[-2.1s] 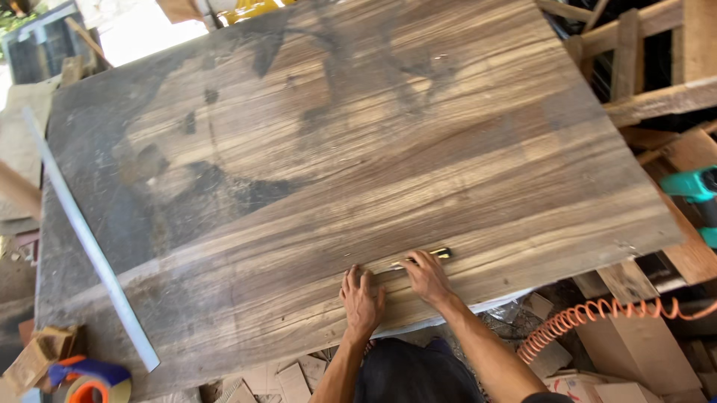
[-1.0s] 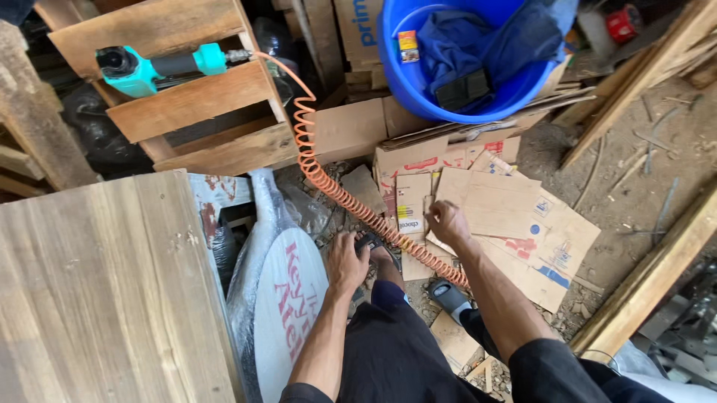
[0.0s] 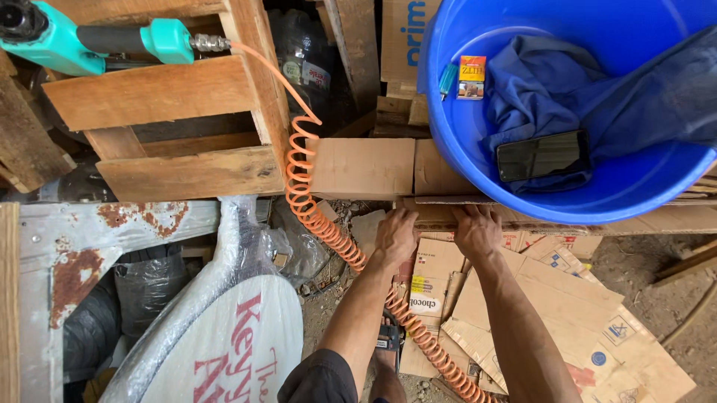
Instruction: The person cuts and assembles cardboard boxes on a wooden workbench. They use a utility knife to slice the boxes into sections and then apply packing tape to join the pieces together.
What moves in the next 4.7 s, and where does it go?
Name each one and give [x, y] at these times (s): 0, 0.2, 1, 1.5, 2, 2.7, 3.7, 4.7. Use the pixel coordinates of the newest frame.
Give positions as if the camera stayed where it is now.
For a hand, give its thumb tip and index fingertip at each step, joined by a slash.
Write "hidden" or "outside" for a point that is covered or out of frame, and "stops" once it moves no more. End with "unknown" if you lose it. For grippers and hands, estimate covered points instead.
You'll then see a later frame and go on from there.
printed Malkist Chocolate cardboard box: [549, 215] [555, 225] [541, 284] [477, 329] hidden outside outside outside
plain brown flattened cardboard sheet: [538, 219] [544, 230] [514, 282] outside hidden hidden hidden hidden
left hand: [414, 233]/[416, 217] [415, 233]/[415, 224] [401, 309]/[396, 300] outside/[141, 295] unknown
right hand: [459, 224]/[454, 212] [467, 228]/[465, 227] [456, 309]/[461, 296] [429, 395]/[432, 356] unknown

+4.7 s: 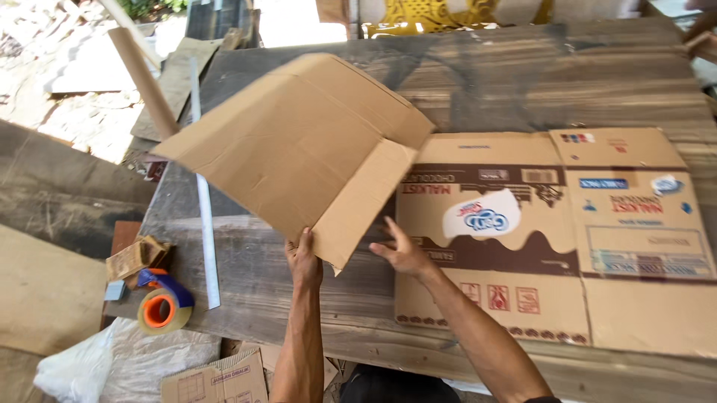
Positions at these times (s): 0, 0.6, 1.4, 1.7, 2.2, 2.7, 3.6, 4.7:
printed Malkist Chocolate cardboard box: [560, 237] [543, 235] [509, 214] [494, 209] [481, 199] [478, 198] [481, 171] [419, 112]
plain brown flattened cardboard sheet: [308, 151] [230, 178] [223, 181] stops
left hand: [307, 230]/[301, 226] [311, 241]/[312, 252] [387, 226]/[371, 206] [438, 278]/[430, 238] [481, 298]/[470, 261] [460, 285]/[457, 252] [455, 198]/[446, 199] [259, 175]/[275, 190]
right hand: [369, 249]/[389, 216] [384, 249]/[404, 215] [516, 278]/[562, 284] [540, 290]/[595, 304] [557, 301]/[582, 317] [552, 296]/[562, 304] [570, 283]/[541, 275] [524, 254]/[526, 252]

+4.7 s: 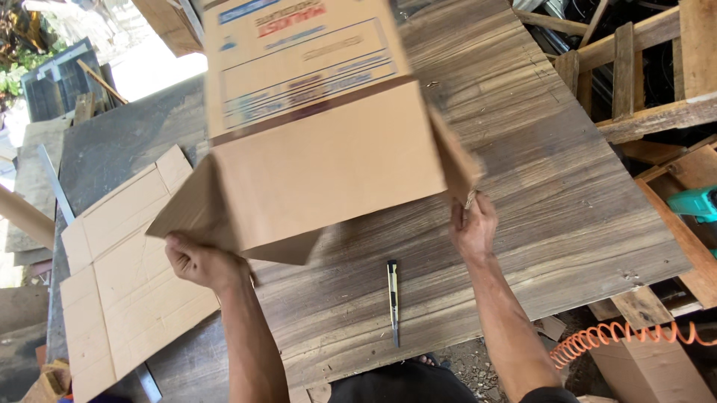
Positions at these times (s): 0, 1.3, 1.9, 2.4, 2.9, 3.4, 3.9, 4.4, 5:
printed Malkist Chocolate cardboard box: [314, 112] [374, 161] [285, 183] [282, 225] [292, 225] [300, 229] [295, 227] [294, 198] [251, 177]
left hand: [170, 239]/[194, 247] [342, 261]/[342, 260] [213, 300]/[222, 285] [206, 322]/[213, 309] [252, 314]/[212, 344] [354, 297]/[314, 252] [321, 261]/[315, 262] [292, 230]/[282, 238] [194, 256]/[178, 262]
right hand: [459, 204]/[459, 202] [410, 260]/[412, 241] [390, 236]/[425, 181] [372, 259]/[384, 200] [413, 228]/[422, 203] [422, 235]/[421, 214] [418, 234]/[417, 214] [378, 282]/[386, 249] [388, 217]/[385, 213]

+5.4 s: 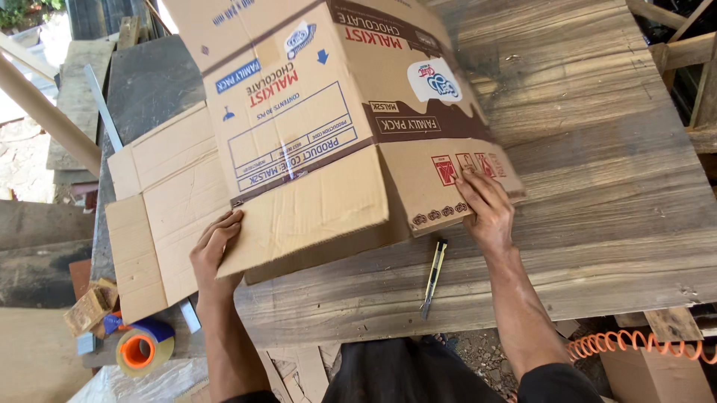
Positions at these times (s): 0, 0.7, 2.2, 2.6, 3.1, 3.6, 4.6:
yellow and black utility knife: [434, 276] [434, 276] [434, 276] [434, 276] [434, 276] [430, 271] [406, 150]
printed Malkist Chocolate cardboard box: [347, 129] [366, 156] [375, 151] [358, 134] [351, 145] [374, 146] [374, 146]
left hand: [247, 230]/[245, 230] [278, 238]/[264, 229] [407, 219]/[412, 205] [301, 221]/[305, 211] [236, 254]/[236, 254] [376, 241]/[366, 213] [385, 194]/[363, 155]
right hand: [479, 195]/[457, 182] [454, 229]/[437, 213] [450, 214]/[478, 202] [456, 195]/[463, 191] [483, 207]/[467, 193] [437, 268]/[432, 264] [403, 168]/[408, 165]

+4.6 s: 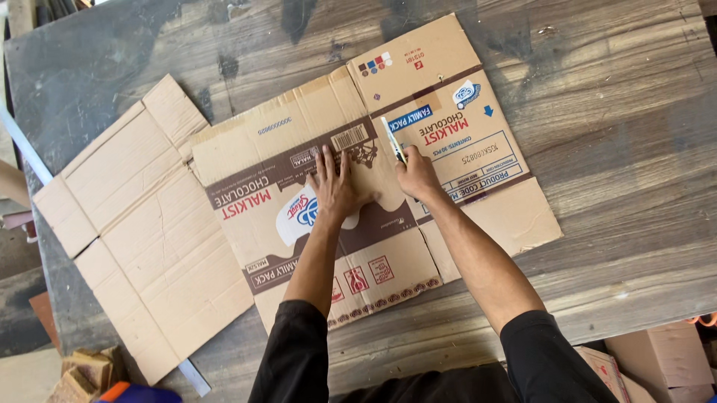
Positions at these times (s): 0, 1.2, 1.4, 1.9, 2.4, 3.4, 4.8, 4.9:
yellow and black utility knife: [395, 147] [384, 161] [382, 162] [380, 155] [380, 153] [384, 160] [391, 180] [392, 183]
left hand: [375, 198]/[344, 153] [349, 150]/[363, 125] [344, 144]/[359, 117] [358, 160]/[356, 120] [370, 189]/[355, 132] [374, 197]/[367, 163] [373, 200]/[361, 152] [373, 200]/[359, 152]
right hand: [393, 167]/[397, 160] [388, 185]/[390, 176] [386, 184]/[388, 178] [384, 178]/[385, 173] [385, 176]/[386, 172] [388, 181]/[391, 175] [397, 200]/[399, 195] [397, 203]/[400, 198]

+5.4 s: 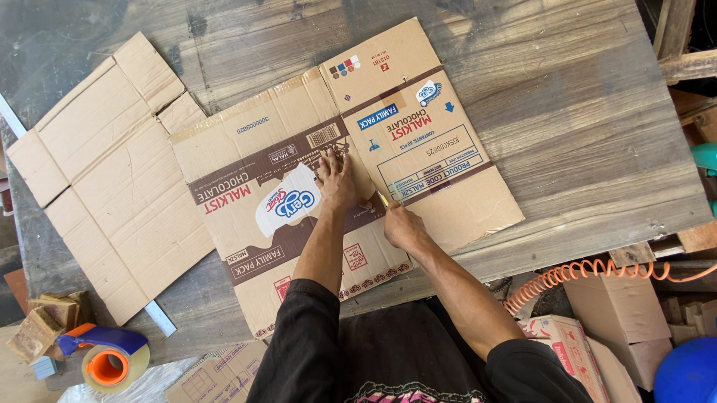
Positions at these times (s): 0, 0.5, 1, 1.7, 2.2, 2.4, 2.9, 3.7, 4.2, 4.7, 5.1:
yellow and black utility knife: [385, 203] [391, 220] [391, 225] [396, 237] [390, 190] [379, 163] [366, 145] [371, 154] [373, 165] [376, 178] [382, 189]
left hand: [356, 195]/[347, 157] [370, 206]/[344, 159] [369, 218]/[354, 170] [371, 220]/[353, 168] [357, 210]/[347, 165] [355, 206]/[349, 158] [372, 227]/[359, 171] [363, 204]/[354, 158] [355, 206]/[349, 153] [365, 211]/[345, 155] [364, 210]/[345, 153]
right hand: [393, 221]/[394, 217] [399, 242]/[397, 238] [398, 248]/[397, 246] [405, 260]/[404, 256] [393, 212]/[398, 208] [376, 181]/[383, 179] [365, 161]/[373, 161] [377, 172]/[381, 168] [380, 184]/[382, 181] [383, 195]/[384, 192] [389, 206]/[390, 203]

